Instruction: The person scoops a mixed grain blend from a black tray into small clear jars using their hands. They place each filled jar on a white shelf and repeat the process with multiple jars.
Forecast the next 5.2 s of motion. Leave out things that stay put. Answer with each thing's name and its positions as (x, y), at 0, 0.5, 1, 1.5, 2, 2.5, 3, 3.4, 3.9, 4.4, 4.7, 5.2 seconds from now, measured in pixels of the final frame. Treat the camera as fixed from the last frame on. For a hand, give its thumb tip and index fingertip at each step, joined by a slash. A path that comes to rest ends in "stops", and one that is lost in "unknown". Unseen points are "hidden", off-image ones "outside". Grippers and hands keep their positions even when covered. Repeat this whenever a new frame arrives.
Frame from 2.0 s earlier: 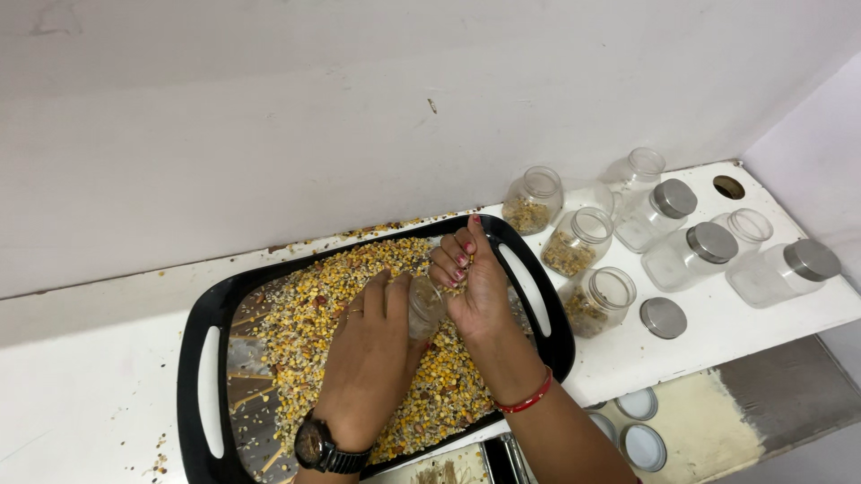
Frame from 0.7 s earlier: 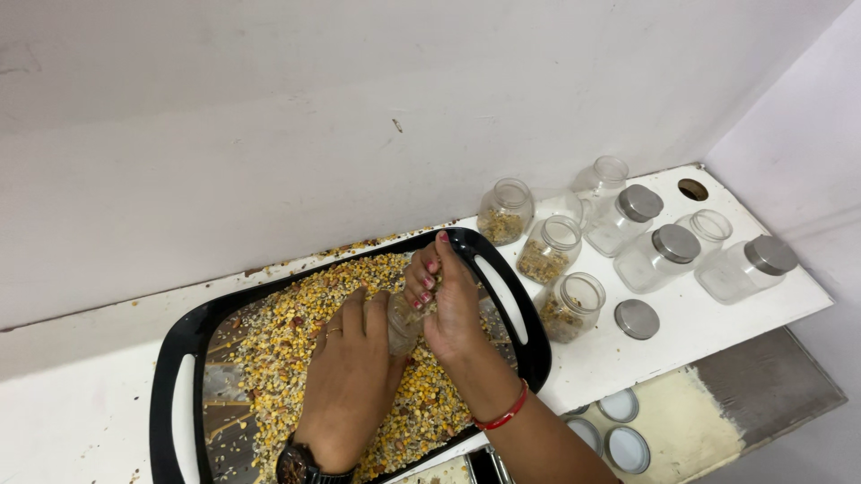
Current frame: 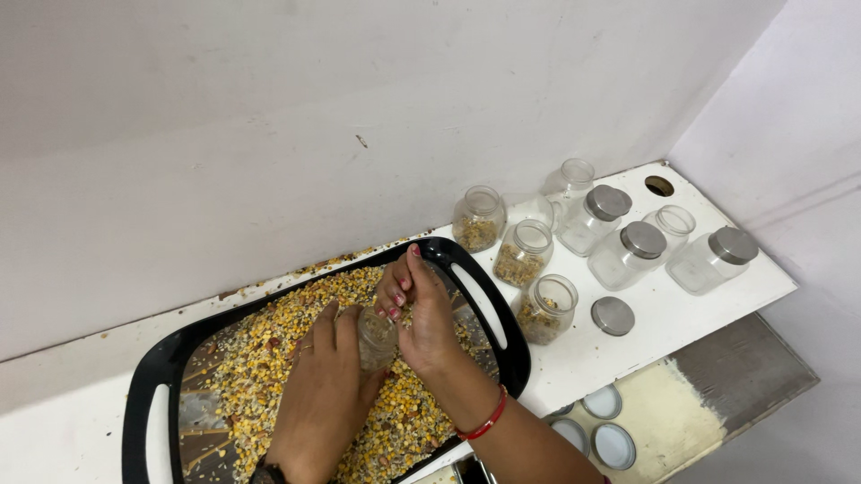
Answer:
small clear jar: (373, 339) (369, 339) (349, 330) (335, 328) (334, 330) (341, 334) (362, 348) (369, 350) (375, 340) (372, 334) stops
left hand: (384, 369)/(354, 299) (377, 372)/(351, 300) (373, 356)/(319, 296) (363, 344)/(303, 294) (364, 341)/(299, 291) (368, 351)/(310, 298) (382, 374)/(340, 302) (381, 386)/(359, 301) (381, 373)/(357, 307) (362, 365)/(354, 306) (362, 358)/(354, 306) (366, 352)/(357, 305)
right hand: (417, 244)/(410, 287) (412, 247)/(404, 294) (405, 252)/(400, 286) (413, 302)/(401, 296) (402, 329)/(421, 277) (394, 342)/(393, 325) (403, 323)/(415, 337) (427, 250)/(433, 287) (430, 242)/(431, 280) (433, 245)/(423, 283) (435, 245)/(424, 284) (428, 247)/(424, 287)

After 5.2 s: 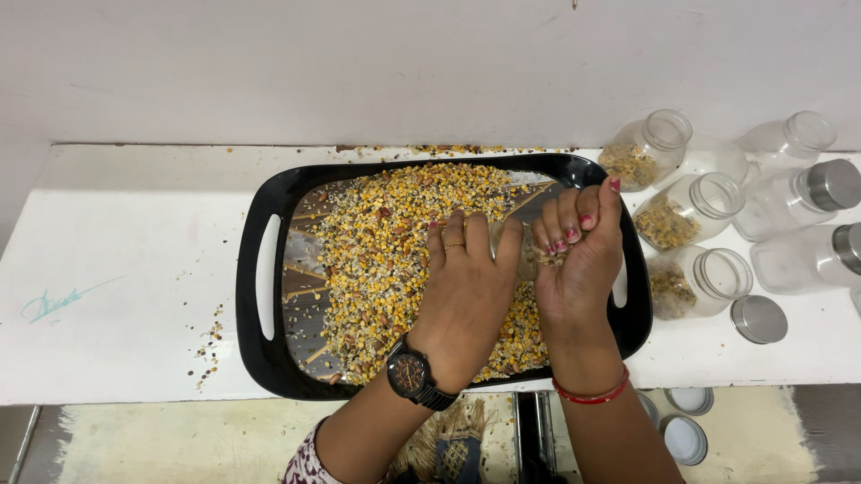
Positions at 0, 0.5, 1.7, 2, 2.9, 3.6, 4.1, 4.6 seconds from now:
small clear jar: (511, 251) (510, 256) (521, 265) (498, 220) (484, 219) (512, 261) stops
left hand: (491, 271)/(503, 217) (483, 279)/(504, 217) (538, 301)/(524, 209) (530, 254)/(474, 162) (508, 250)/(461, 164) (508, 305)/(515, 218) (505, 303)/(512, 218) (510, 311)/(515, 223)
right hand: (618, 178)/(590, 225) (615, 181)/(576, 226) (615, 205)/(596, 175) (545, 234)/(547, 195) (545, 214)/(536, 262) (633, 168)/(597, 221) (632, 172)/(593, 224) (622, 179)/(585, 231)

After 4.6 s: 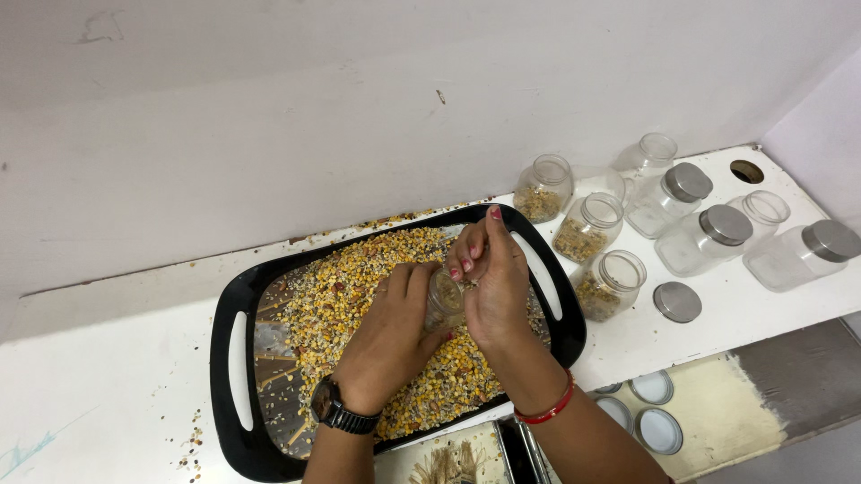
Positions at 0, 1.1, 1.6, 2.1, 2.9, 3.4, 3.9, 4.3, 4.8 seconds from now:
small clear jar: (445, 300) (450, 278) (505, 286) (736, 299) (658, 273) (640, 256) (623, 184) stops
small clear jar: (599, 186) (599, 186) (599, 186) (599, 186) (619, 182) (674, 144) (547, 233) (421, 324) (415, 305)
small clear jar: (608, 285) (608, 285) (608, 285) (608, 285) (608, 285) (608, 285) (608, 285) (613, 277) (643, 243)
left hand: (450, 337)/(434, 264) (471, 314)/(410, 238) (452, 357)/(478, 294) (713, 452)/(721, 469) (636, 208)/(630, 176) (662, 172)/(654, 115) (578, 272)/(556, 178) (424, 332)/(409, 272) (443, 335)/(395, 268)
right hand: (497, 211)/(484, 257) (458, 335)/(476, 239) (507, 343)/(526, 264) (705, 335)/(794, 268) (658, 301)/(717, 248) (655, 287)/(708, 233) (662, 249)/(673, 218) (631, 302)/(656, 242) (648, 268)/(690, 228)

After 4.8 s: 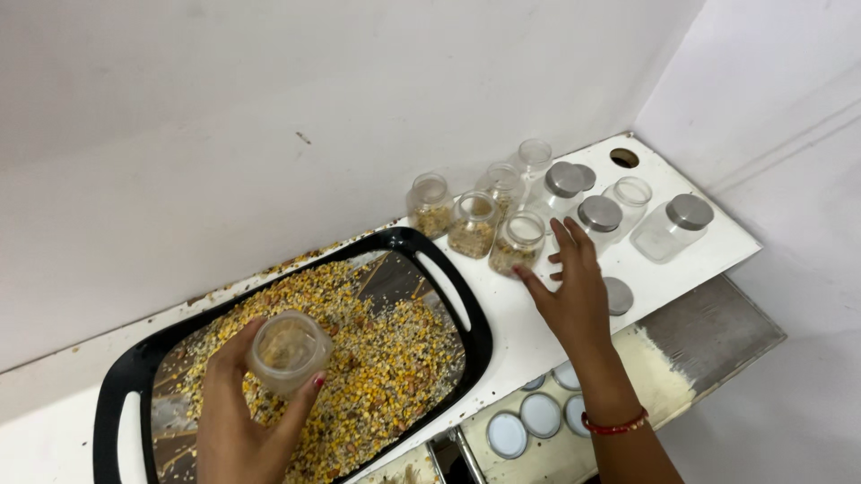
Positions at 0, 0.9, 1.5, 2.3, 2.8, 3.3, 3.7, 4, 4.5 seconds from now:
small clear jar: (289, 355) (297, 342) (298, 341) (320, 343) stops
left hand: (317, 382)/(251, 324) (315, 362)/(261, 304) (320, 356)/(262, 305) (339, 369)/(306, 307) (345, 367)/(308, 308) (344, 366)/(306, 307) (343, 366)/(304, 308) stops
right hand: (513, 271)/(542, 227) (346, 336)/(352, 293) (349, 327)/(364, 345) (395, 240)/(394, 277) (396, 239)/(387, 274) (399, 242)/(382, 282) (396, 244)/(379, 286) (374, 251)/(371, 293) (372, 253)/(364, 295)

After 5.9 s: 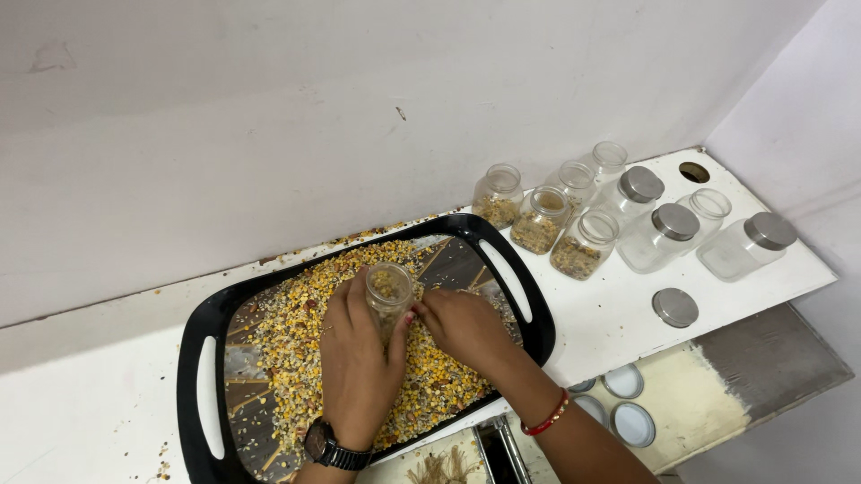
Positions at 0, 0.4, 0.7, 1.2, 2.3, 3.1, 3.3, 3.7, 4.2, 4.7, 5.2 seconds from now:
small clear jar: (389, 298) (390, 301) (392, 301) (393, 296) (389, 297) (388, 297) (386, 298) (386, 296) (387, 294) (391, 293) (419, 290)
left hand: (405, 315)/(359, 268) (405, 320)/(359, 270) (413, 325)/(376, 269) (418, 326)/(388, 269) (415, 326)/(382, 270) (419, 322)/(382, 268) (419, 321)/(385, 268) (419, 321)/(387, 269) (419, 320)/(384, 266) (420, 320)/(395, 266) (433, 326)/(389, 263)
right hand: (419, 310)/(430, 312) (420, 302)/(432, 313) (456, 246)/(460, 278) (472, 210)/(463, 241) (458, 211)/(449, 251) (468, 217)/(458, 250) (449, 252)/(448, 272) (444, 276)/(450, 279) (455, 271)/(459, 285) (460, 281)/(460, 274) (506, 300)/(498, 262)

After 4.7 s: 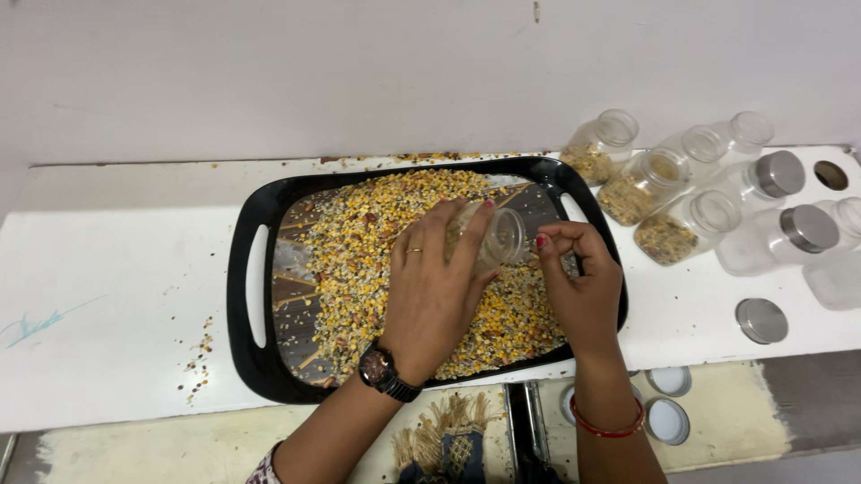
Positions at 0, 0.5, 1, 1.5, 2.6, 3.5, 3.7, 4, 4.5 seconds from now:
small clear jar: (490, 238) (495, 242) (698, 293) (716, 282) (736, 244) (739, 236) stops
small clear jar: (749, 188) (749, 188) (749, 188) (749, 188) (749, 188) (763, 186) (853, 179) (802, 244) (563, 213)
round silver jar lid: (779, 173) (779, 173) (779, 173) (779, 173) (779, 173) (795, 168) outside outside (684, 379)
left hand: (496, 273)/(489, 206) (514, 285)/(484, 201) (712, 332)/(738, 246) (716, 269)/(766, 211) (719, 265)/(724, 199) (705, 258)/(735, 191) (728, 258)/(768, 173) (777, 305)/(815, 195) (571, 275)/(542, 180)
right hand: (543, 240)/(545, 232) (600, 276)/(605, 231) (668, 336)/(726, 273) (695, 309)/(768, 288) (729, 276)/(786, 253) (755, 191)/(803, 177) (844, 179)/outside (818, 270)/outside (655, 392)/(693, 349)

